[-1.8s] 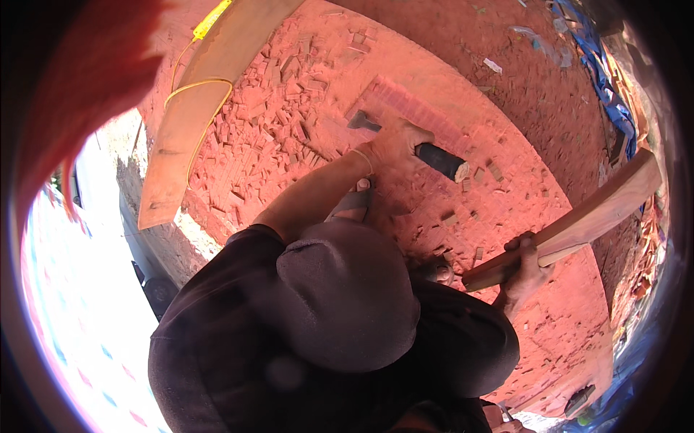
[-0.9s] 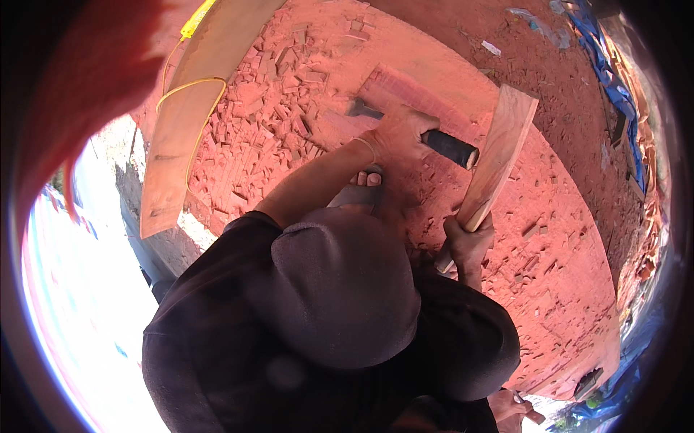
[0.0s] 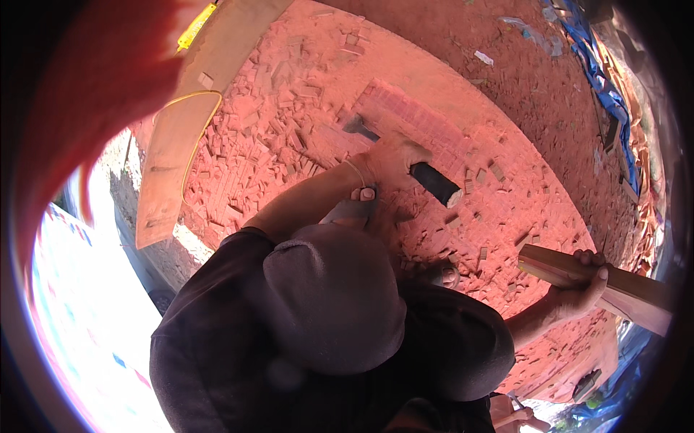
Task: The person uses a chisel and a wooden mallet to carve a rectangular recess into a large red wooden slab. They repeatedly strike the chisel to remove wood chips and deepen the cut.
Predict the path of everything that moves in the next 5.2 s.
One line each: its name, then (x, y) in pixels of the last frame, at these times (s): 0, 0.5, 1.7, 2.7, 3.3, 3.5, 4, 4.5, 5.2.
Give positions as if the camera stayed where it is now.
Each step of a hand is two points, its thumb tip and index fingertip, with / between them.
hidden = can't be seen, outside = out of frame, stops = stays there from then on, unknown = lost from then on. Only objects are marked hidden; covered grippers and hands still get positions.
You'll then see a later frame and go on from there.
chisel with black-wrapped handle: (410, 166) (424, 151) (425, 131) (449, 112) (439, 120) (440, 120) (433, 109) (434, 104) (425, 105)
long wooden mallet: (602, 286) (615, 285) (596, 274) (590, 258) (548, 194) (613, 255) (604, 246) (500, 149) (535, 191)
left hand: (418, 175)/(415, 162) (431, 161)/(429, 147) (431, 143)/(428, 131) (457, 118)/(451, 112) (446, 130)/(441, 124) (447, 126)/(443, 118) (442, 116)/(436, 110) (444, 110)/(436, 105) (432, 115)/(427, 109)
right hand: (596, 271)/(593, 260) (622, 273)/(616, 258) (606, 245)/(601, 236) (570, 249)/(569, 241) (512, 230)/(517, 226) (618, 228)/(609, 217) (588, 236)/(584, 229) (482, 183)/(492, 180) (493, 219)/(498, 219)

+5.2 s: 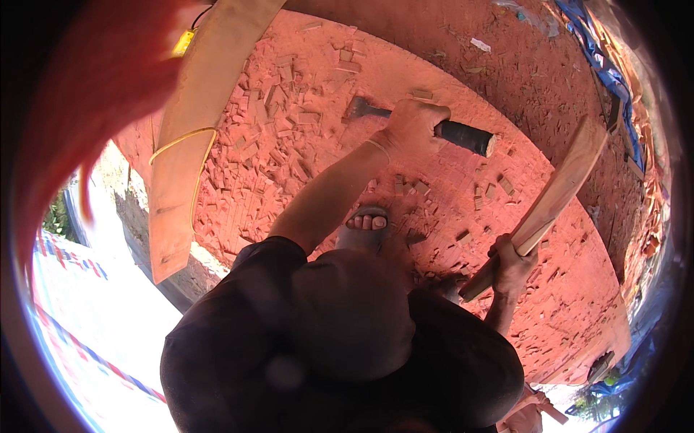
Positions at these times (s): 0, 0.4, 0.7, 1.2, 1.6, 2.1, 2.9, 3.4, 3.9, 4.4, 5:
chisel with black-wrapped handle: (430, 126) (428, 147) (429, 142) (427, 137) (420, 138) (420, 160) (416, 167) (416, 164) (410, 161) (402, 180) (403, 164)
long wooden mallet: (544, 211) (595, 302) (595, 301) (610, 282) (530, 218) (562, 243) (597, 304) (594, 296) (583, 281) (535, 218) (494, 198)
left hand: (439, 137)/(434, 131) (438, 156)/(431, 148) (438, 144)/(431, 140) (436, 144)/(431, 139) (429, 155)/(426, 146) (432, 165)/(424, 157) (425, 179)/(419, 167) (427, 181)/(421, 165) (424, 174)/(413, 161) (416, 188)/(409, 172) (420, 183)/(405, 163)
right hand: (503, 240)/(507, 239) (581, 294)/(577, 286) (602, 274)/(594, 254) (621, 261)/(614, 249) (493, 250)/(497, 250) (528, 257)/(532, 255) (611, 300)/(607, 277) (592, 284)/(589, 269) (548, 270)/(550, 258) (486, 261)/(496, 250) (472, 248)/(484, 242)

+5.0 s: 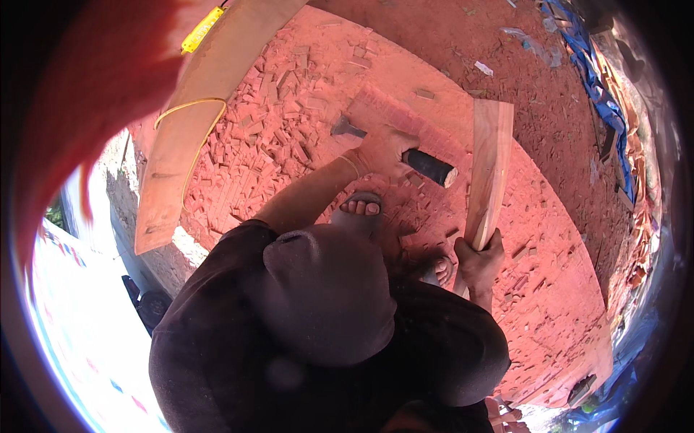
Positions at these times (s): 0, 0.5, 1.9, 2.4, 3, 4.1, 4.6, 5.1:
chisel with black-wrapped handle: (401, 154) (399, 144) (396, 166) (398, 169) (396, 163) (383, 154) (342, 205) (382, 170)
long wooden mallet: (486, 193) (473, 187) (586, 288) (581, 294) (556, 262) (496, 183) (515, 221) (575, 246)
left hand: (416, 173)/(404, 153) (412, 156)/(400, 144) (405, 184)/(396, 167) (404, 178)/(399, 164) (407, 179)/(396, 163) (392, 172)/(385, 157) (352, 214)/(351, 201) (387, 183)/(387, 170)
right hand: (463, 241)/(475, 236) (453, 226)/(463, 218) (593, 277)/(589, 264) (587, 298)/(595, 273) (503, 240)/(512, 234) (451, 219)/(465, 214) (478, 253)/(483, 254) (546, 242)/(555, 226)

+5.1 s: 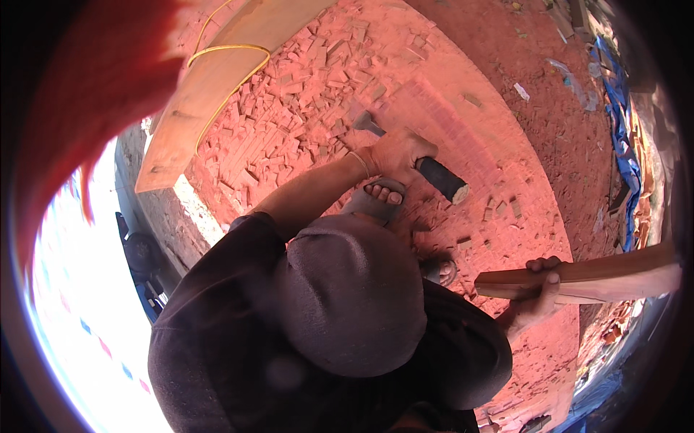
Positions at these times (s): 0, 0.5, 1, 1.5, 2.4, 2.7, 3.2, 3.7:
chisel with black-wrapped handle: (416, 161) (412, 157) (413, 158) (400, 152) (405, 149) (407, 143) (404, 145) (355, 143)
long wooden mallet: (580, 281) (554, 229) (522, 209) (496, 199) (471, 175) (590, 282) (581, 252) (487, 182)
left hand: (417, 176)/(421, 163) (422, 180)/(419, 155) (417, 180)/(418, 157) (410, 177)/(411, 159) (418, 173)/(412, 154) (415, 155)/(411, 143) (411, 156)/(410, 146) (363, 153)/(356, 143)
right hand: (557, 271)/(565, 258) (500, 256)/(511, 251) (475, 256)/(486, 251) (460, 241)/(470, 238) (457, 224)/(473, 214) (587, 272)/(593, 254) (552, 244)/(562, 230) (455, 233)/(467, 224)

